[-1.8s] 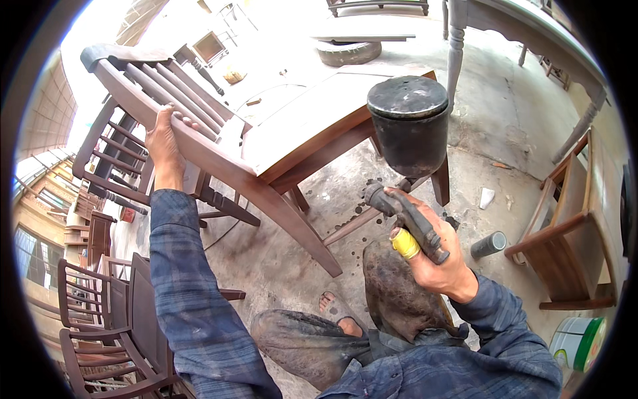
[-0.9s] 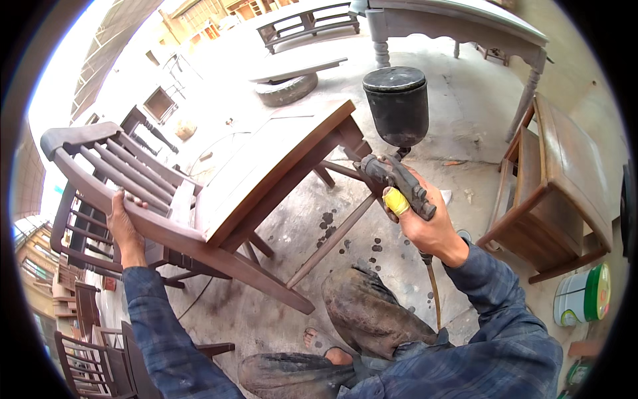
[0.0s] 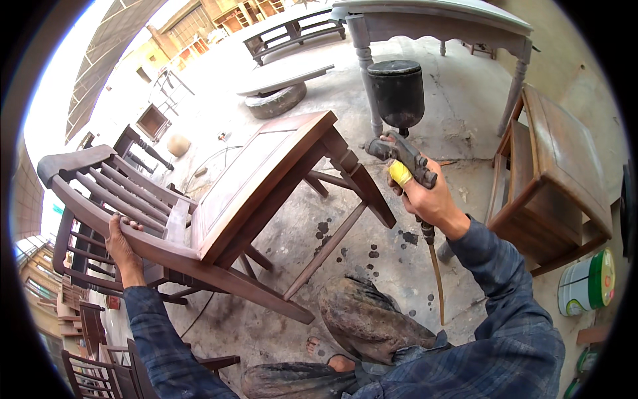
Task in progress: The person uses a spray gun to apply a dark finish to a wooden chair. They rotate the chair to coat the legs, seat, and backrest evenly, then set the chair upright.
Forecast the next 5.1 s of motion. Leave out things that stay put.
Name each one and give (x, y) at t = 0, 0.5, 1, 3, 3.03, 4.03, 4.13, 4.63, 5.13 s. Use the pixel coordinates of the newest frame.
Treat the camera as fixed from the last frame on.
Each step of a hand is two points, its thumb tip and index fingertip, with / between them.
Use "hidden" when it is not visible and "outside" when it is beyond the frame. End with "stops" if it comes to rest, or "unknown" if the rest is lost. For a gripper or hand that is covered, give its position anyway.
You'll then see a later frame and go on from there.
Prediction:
slat-back brown wooden chair: (221, 217) (223, 216) (223, 219) (216, 224) (216, 223) (214, 219) (214, 218) (212, 231) (221, 208)
spray gun with black cup: (400, 133) (390, 155) (392, 142) (325, 306) (329, 307) (297, 272) (282, 267) (240, 310) (310, 328)
left hand: (116, 212)/(119, 215) (117, 212)/(119, 213) (117, 211)/(122, 214) (115, 196)/(123, 197) (115, 195)/(124, 197) (112, 193)/(119, 191) (114, 191)/(122, 189) (117, 187)/(124, 184) (118, 174)/(129, 175)
right hand: (392, 171)/(385, 151) (382, 200)/(375, 172) (383, 183)/(376, 156) (347, 342)/(330, 328) (350, 343)/(334, 329) (321, 319)/(301, 296) (303, 321)/(289, 296) (278, 346)/(237, 328) (333, 360)/(312, 340)

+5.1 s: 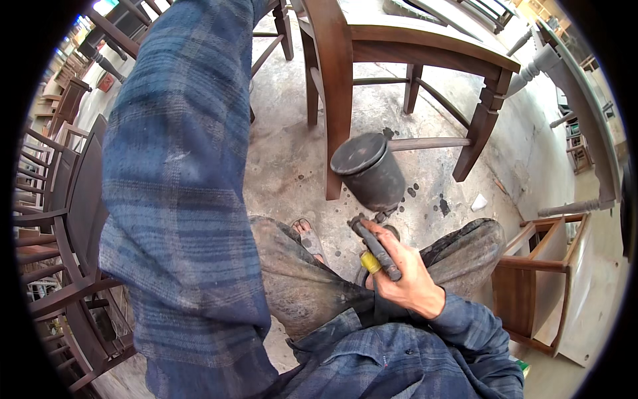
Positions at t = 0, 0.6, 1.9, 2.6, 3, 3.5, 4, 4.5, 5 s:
slat-back brown wooden chair: (364, 32) (363, 26) (363, 37) (365, 30) (372, 45) (387, 54) (378, 53) (381, 56) (359, 40)
spray gun with black cup: (377, 212) (431, 206) (490, 202) (462, 197) (439, 188) (504, 180) (458, 182) (432, 198) (496, 203)
right hand: (370, 266)/(370, 228) (410, 251)/(410, 230) (468, 230)/(469, 216) (442, 234)/(444, 212) (425, 233)/(426, 202) (490, 206)/(490, 185) (444, 221)/(444, 193) (419, 240)/(420, 213) (475, 223)/(480, 206)

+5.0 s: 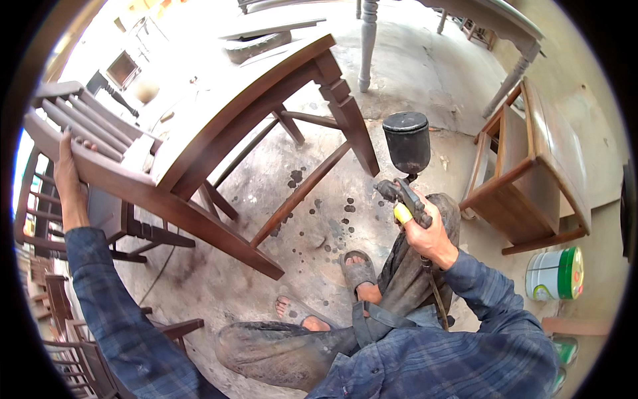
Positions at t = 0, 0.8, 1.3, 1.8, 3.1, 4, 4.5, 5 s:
slat-back brown wooden chair: (194, 150) (181, 156) (218, 194) (232, 152) (229, 163) stops
spray gun with black cup: (408, 177) (376, 147) (428, 187) (489, 130) (413, 176) (356, 239) (363, 246) (358, 249)
left hand: (71, 131)/(78, 135) (72, 130)/(77, 129) (108, 268)/(113, 256) (172, 193)/(158, 189) (219, 328)/(216, 326) (222, 324)/(217, 321) stops
right hand: (399, 213)/(394, 192) (371, 204)/(360, 171) (429, 242)/(418, 224) (477, 159)/(472, 137) (410, 227)/(402, 195) (367, 286)/(352, 262) (368, 309)/(351, 282) (373, 301)/(355, 282)

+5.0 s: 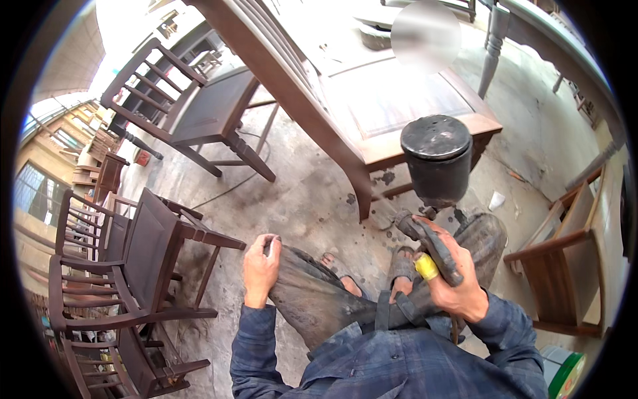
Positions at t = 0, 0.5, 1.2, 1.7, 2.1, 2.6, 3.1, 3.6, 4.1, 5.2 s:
spray gun with black cup: (432, 208) (464, 56) hidden (452, 154) (428, 196) (412, 214) (434, 131) (414, 22) (394, 93) (394, 21)
left hand: (278, 240)/(274, 236) (279, 237)/(274, 235) (282, 236)/(278, 234) (273, 240)/(270, 237) (271, 242)/(267, 239) (277, 244)/(273, 241) (285, 242)/(281, 239) (280, 257)/(276, 247) stops
right hand: (422, 261)/(417, 234) (466, 196)/(434, 135) unknown

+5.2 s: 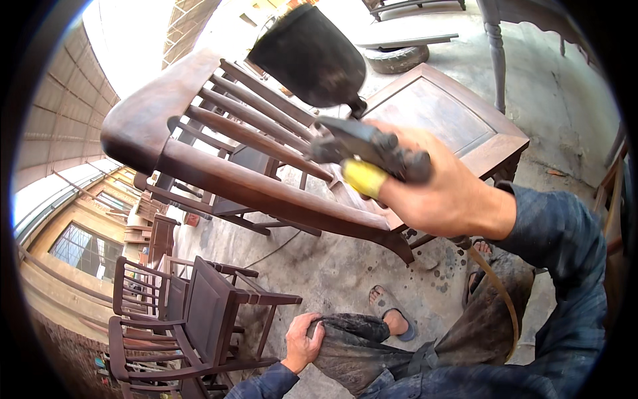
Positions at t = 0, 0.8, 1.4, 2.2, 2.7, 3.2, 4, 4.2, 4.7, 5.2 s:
spray gun with black cup: (346, 112) (369, 130) (312, 69) (361, 117) (299, 57) (316, 76) (275, 16) (261, 16) (305, 62) (330, 94)
right hand: (354, 180)/(355, 177) (372, 170)/(372, 169) (310, 117)/(319, 127) (369, 157)/(367, 157) (291, 95)/(302, 106) (313, 115)/(326, 123) (266, 49)/(272, 65) (257, 46)/(264, 60) (301, 92)/(308, 97) (324, 118)/(330, 119)

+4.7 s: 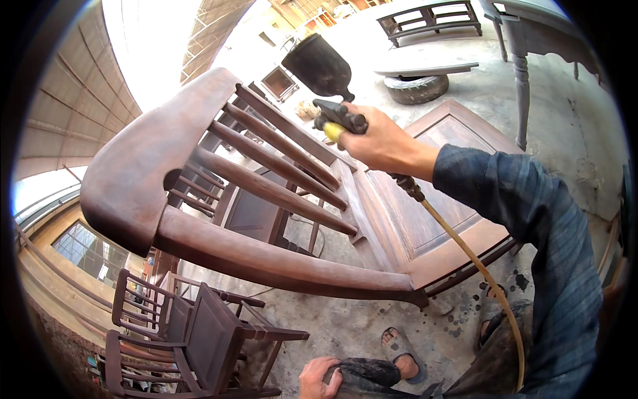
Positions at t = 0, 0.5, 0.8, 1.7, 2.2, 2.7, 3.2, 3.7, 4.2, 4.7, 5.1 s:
spray gun with black cup: (336, 98) (360, 135) (316, 83) (374, 127) (447, 182) (440, 202) (447, 208) (411, 169) (375, 109) (313, 26) (312, 37)
right hand: (330, 134)/(337, 139) (352, 163)/(357, 163) (302, 115)/(317, 125) (379, 159)/(381, 162) (475, 228)/(465, 226) (466, 244)/(461, 245) (474, 247)/(472, 251) (434, 205)/(440, 215) (380, 136)/(373, 138) (301, 46)/(298, 61) (302, 55)/(298, 70)

